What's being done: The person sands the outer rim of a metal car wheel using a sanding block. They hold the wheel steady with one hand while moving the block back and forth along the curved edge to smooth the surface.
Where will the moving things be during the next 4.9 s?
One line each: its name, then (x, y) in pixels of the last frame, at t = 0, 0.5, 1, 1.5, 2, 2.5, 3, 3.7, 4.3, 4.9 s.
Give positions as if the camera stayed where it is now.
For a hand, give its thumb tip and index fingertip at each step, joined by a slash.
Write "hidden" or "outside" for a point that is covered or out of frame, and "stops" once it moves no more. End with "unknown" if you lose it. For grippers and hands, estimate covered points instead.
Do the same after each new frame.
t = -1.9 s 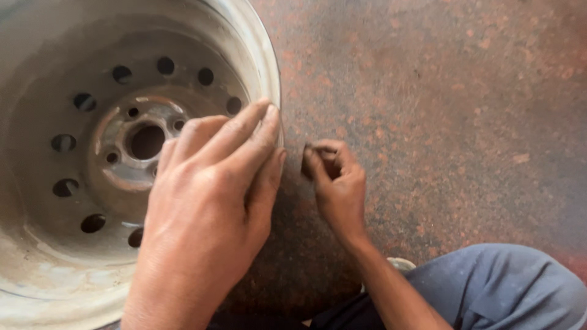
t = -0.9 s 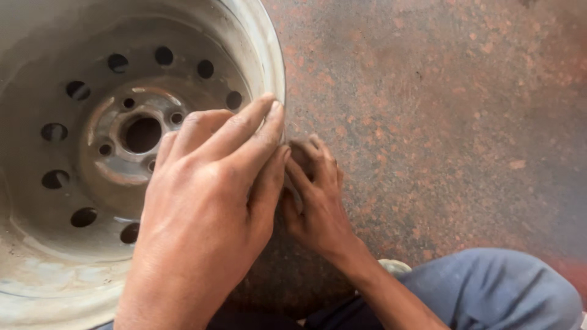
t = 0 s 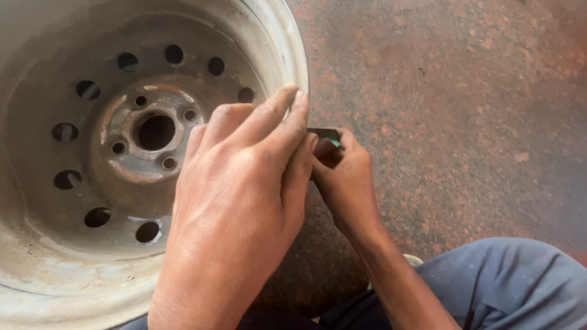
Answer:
gray steel car wheel: (154, 132) (154, 137) (153, 140) (156, 133) (163, 128) (178, 127) (172, 122) (158, 125) (189, 131) (155, 126)
small maroon sandpaper piece: (325, 140) (316, 101) (312, 146) (307, 92) (308, 106) (296, 73) (313, 136) (310, 145) (340, 159) (315, 133)
left hand: (307, 143)/(299, 98) (306, 144)/(299, 104) (302, 146)/(295, 107) (305, 151)/(302, 111) (307, 154)/(302, 110) (307, 164)/(305, 116) (306, 160)/(301, 112) (311, 152)/(298, 100) (277, 183)/(271, 166) (308, 131)/(274, 154)
right hand: (299, 149)/(312, 139) (291, 118)/(292, 119) (289, 146)/(288, 155) (282, 107)/(283, 110) (282, 114)/(285, 116) (273, 86)/(276, 81) (290, 121)/(296, 117) (288, 149)/(294, 155) (370, 150)/(350, 136) (295, 131)/(299, 121)

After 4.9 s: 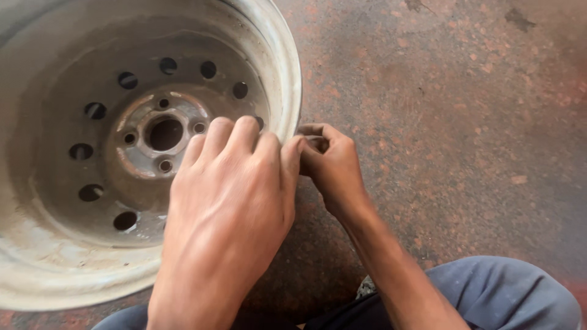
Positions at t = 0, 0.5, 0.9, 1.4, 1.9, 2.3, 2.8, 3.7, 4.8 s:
gray steel car wheel: (163, 134) (168, 129) (173, 129) (179, 128) (186, 124) (184, 123) (181, 124) (177, 123) (173, 122)
left hand: (301, 144)/(270, 163) (301, 155)/(273, 168) (298, 157)/(272, 166) (299, 165)/(270, 169) (296, 165)/(269, 165) (299, 163)/(272, 164) (293, 168)/(266, 166) (294, 167)/(265, 164) (296, 156)/(269, 159)
right hand: (295, 141)/(300, 132) (285, 104)/(289, 107) (289, 130)/(298, 132) (285, 113)/(292, 119) (294, 115)/(300, 119) (290, 109)/(296, 115) (285, 113)/(293, 117) (282, 108)/(288, 109) (285, 113)/(293, 118)

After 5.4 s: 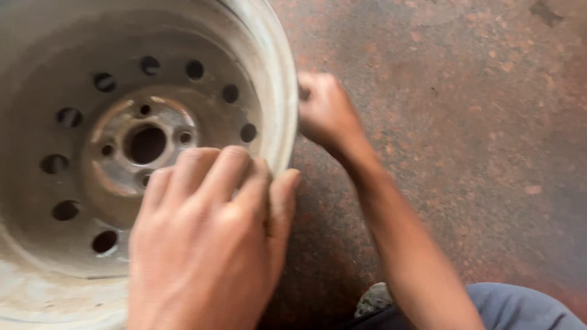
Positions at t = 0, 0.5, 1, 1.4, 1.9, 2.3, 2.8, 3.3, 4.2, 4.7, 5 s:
gray steel car wheel: (145, 145) (146, 153) (155, 146) (131, 153) (128, 155) (121, 151) (131, 150) (138, 147) (140, 156) (136, 148) (146, 137)
small maroon sandpaper piece: hidden hidden hidden (301, 156) (302, 149) (302, 143) hidden hidden hidden (304, 136) (355, 179)
right hand: (281, 99)/(276, 102) (273, 130)/(280, 132) (279, 100)/(296, 109) (275, 147)/(288, 156) (270, 119)/(284, 123) (276, 141)/(286, 141) (276, 110)/(293, 120) (283, 118)/(293, 124) (282, 137)/(293, 137) (276, 133)/(293, 138) (350, 154)/(349, 163)

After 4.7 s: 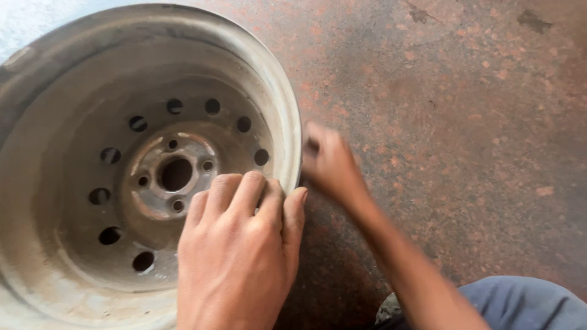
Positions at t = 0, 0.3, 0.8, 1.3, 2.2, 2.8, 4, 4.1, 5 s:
gray steel car wheel: (174, 173) (181, 164) (196, 163) (170, 175) (164, 190) (161, 200) (189, 197) (194, 197) (198, 198)
small maroon sandpaper piece: (310, 152) (359, 188) (349, 180) (307, 182) (313, 181) (303, 188) (294, 201) (295, 171) (286, 183)
left hand: (301, 194)/(275, 195) (298, 194)/(267, 188) (261, 227)/(257, 223) (294, 188)/(265, 205) (297, 184)/(266, 216) (292, 192)/(269, 225) (282, 199)/(264, 236) (279, 201)/(264, 236) (275, 196)/(253, 235)
right hand: (285, 152)/(300, 155) (352, 165)/(352, 174) (347, 160)/(340, 157) (286, 180)/(291, 180) (289, 174)/(300, 180) (285, 185)/(296, 195) (284, 180)/(279, 182) (282, 164)/(287, 173) (282, 166)/(278, 166)

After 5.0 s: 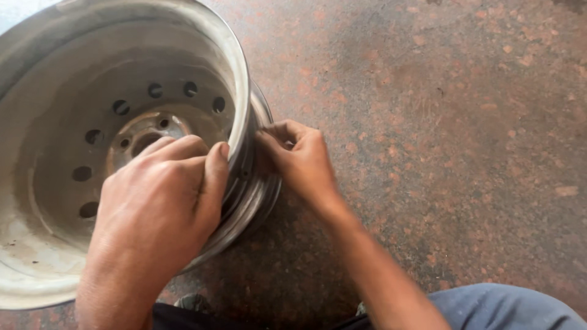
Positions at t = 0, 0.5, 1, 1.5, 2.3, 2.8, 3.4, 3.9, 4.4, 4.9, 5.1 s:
gray steel car wheel: (142, 147) (145, 152) (141, 150) (143, 152) (135, 156) (128, 167) (139, 160) (134, 160) (136, 159) stops
small maroon sandpaper piece: (266, 156) (260, 127) (261, 135) (263, 138) (267, 128) (256, 164) (251, 189) (263, 138) (266, 145) (269, 146) (272, 144)
left hand: (224, 153)/(207, 194) (224, 152)/(207, 197) (225, 152)/(210, 199) (229, 151)/(216, 200) (227, 154)/(214, 199) (221, 147)/(207, 190) (223, 150)/(208, 201) (222, 147)/(209, 195) (228, 150)/(220, 191) (233, 152)/(226, 192) (239, 152)/(231, 189)
right hand: (260, 137)/(260, 138) (246, 123)/(246, 130) (244, 128)/(253, 131) (242, 128)/(249, 129) (250, 119)/(255, 132) (246, 153)/(248, 156) (246, 170)/(238, 174) (246, 131)/(254, 134) (252, 138)/(256, 134) (250, 137)/(252, 140) (252, 135)/(262, 140)

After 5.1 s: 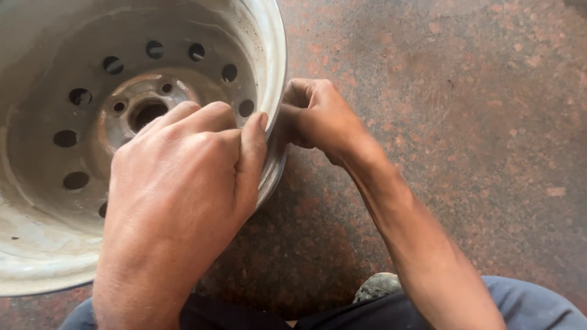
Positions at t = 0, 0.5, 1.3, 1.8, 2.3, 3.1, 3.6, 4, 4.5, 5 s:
gray steel car wheel: (147, 116) (146, 120) (144, 118) (141, 117) (144, 119) (145, 126) (161, 114) (183, 107) (175, 93) (149, 119)
small maroon sandpaper piece: (285, 121) (284, 124) (285, 125) (283, 124) (287, 119) (276, 122) (277, 122) (284, 187) (279, 167) (285, 131)
left hand: (267, 124)/(248, 165) (261, 129)/(240, 172) (265, 123)/(238, 176) (262, 125)/(239, 171) (260, 130)/(241, 170) (255, 127)/(235, 171) (251, 129)/(232, 172) (253, 139)/(243, 167) (262, 136)/(249, 167) (261, 126)/(241, 165)
right hand: (266, 109)/(274, 116) (266, 110)/(271, 118) (270, 112)/(268, 118) (268, 115)/(269, 120) (273, 105)/(272, 113) (262, 95)/(258, 108) (266, 99)/(262, 112) (312, 153)/(287, 129) (295, 142)/(280, 138) (283, 123)/(278, 107)

